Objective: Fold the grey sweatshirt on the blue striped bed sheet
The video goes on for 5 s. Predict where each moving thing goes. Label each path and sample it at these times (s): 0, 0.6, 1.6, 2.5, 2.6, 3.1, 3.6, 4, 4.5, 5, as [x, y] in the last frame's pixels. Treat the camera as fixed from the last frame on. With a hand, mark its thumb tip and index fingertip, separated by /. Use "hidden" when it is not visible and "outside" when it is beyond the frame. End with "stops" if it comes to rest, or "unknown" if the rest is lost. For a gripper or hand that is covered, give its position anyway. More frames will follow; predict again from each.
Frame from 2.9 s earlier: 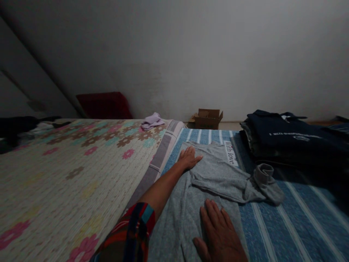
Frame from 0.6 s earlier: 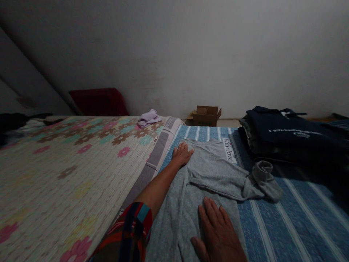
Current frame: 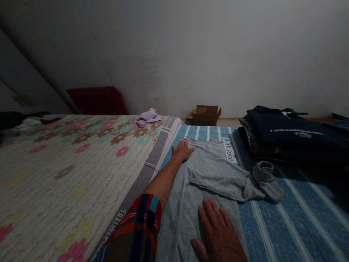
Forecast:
grey sweatshirt: [206, 188] [206, 188] [205, 188] [203, 193] [203, 193] [204, 199] stops
left hand: [194, 146]/[187, 142] [195, 146]/[187, 140] [193, 153]/[186, 146] [192, 174]/[186, 163] [193, 174]/[186, 163] [197, 192]/[187, 175] unknown

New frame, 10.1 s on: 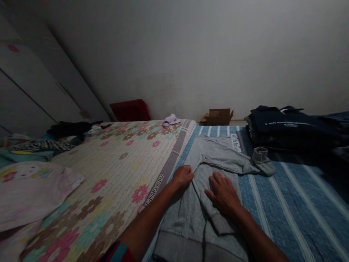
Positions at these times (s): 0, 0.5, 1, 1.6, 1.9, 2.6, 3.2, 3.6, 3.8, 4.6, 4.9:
grey sweatshirt: [212, 175] [212, 177] [210, 176] [211, 177] [211, 178] [211, 178] [210, 178] [211, 178] [214, 179] [217, 180] [217, 180]
left hand: [190, 174]/[191, 176] [190, 174]/[190, 176] [191, 175]/[192, 177] [193, 171]/[193, 178] [191, 169]/[192, 176] [190, 170]/[192, 174] [195, 178]/[196, 172] [198, 180]/[197, 172] [199, 180]/[198, 172] stops
right hand: [207, 191]/[209, 178] [205, 191]/[205, 181] [192, 187]/[191, 175] [192, 182]/[190, 171] [192, 181]/[190, 170] [191, 180]/[190, 169] [194, 204]/[196, 187] [200, 220]/[202, 197] [203, 221]/[205, 199] outside [205, 246]/[195, 233]

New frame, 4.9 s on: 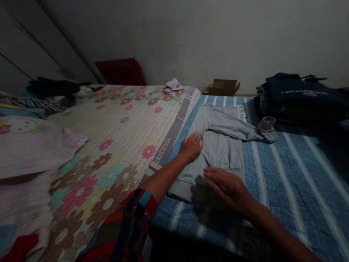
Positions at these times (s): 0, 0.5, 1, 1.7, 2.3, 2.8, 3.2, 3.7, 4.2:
left hand: [202, 144]/[201, 137] [202, 144]/[201, 137] [202, 143]/[201, 138] [202, 143]/[201, 138] [202, 144]/[201, 138] [193, 171]/[196, 163] [193, 173]/[195, 163] [176, 162]/[182, 155] [178, 167]/[184, 162]
right hand: [211, 186]/[202, 178] [219, 184]/[212, 179] [214, 189]/[209, 190] [198, 179]/[197, 179] [199, 176]/[201, 179] [201, 173]/[201, 177] [219, 153]/[217, 153] [233, 157]/[234, 155] [219, 162]/[215, 161]

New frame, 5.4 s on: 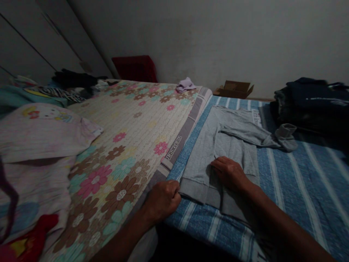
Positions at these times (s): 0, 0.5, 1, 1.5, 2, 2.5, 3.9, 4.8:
grey sweatshirt: [228, 151] [228, 151] [228, 150] [228, 149] [228, 150] [226, 148] [227, 141] [225, 142]
left hand: [173, 195]/[174, 200] [173, 197]/[176, 201] [175, 196]/[177, 201] [174, 193]/[175, 199] [204, 186]/[208, 173] [206, 191]/[209, 173] [207, 152]/[208, 144] [223, 133]/[221, 125]
right hand: [215, 167]/[213, 170] [214, 165]/[211, 166] [215, 160]/[213, 164] [217, 159]/[215, 163] [213, 154]/[215, 157] [213, 148]/[214, 148] [229, 137]/[229, 137] [279, 130]/[275, 131]

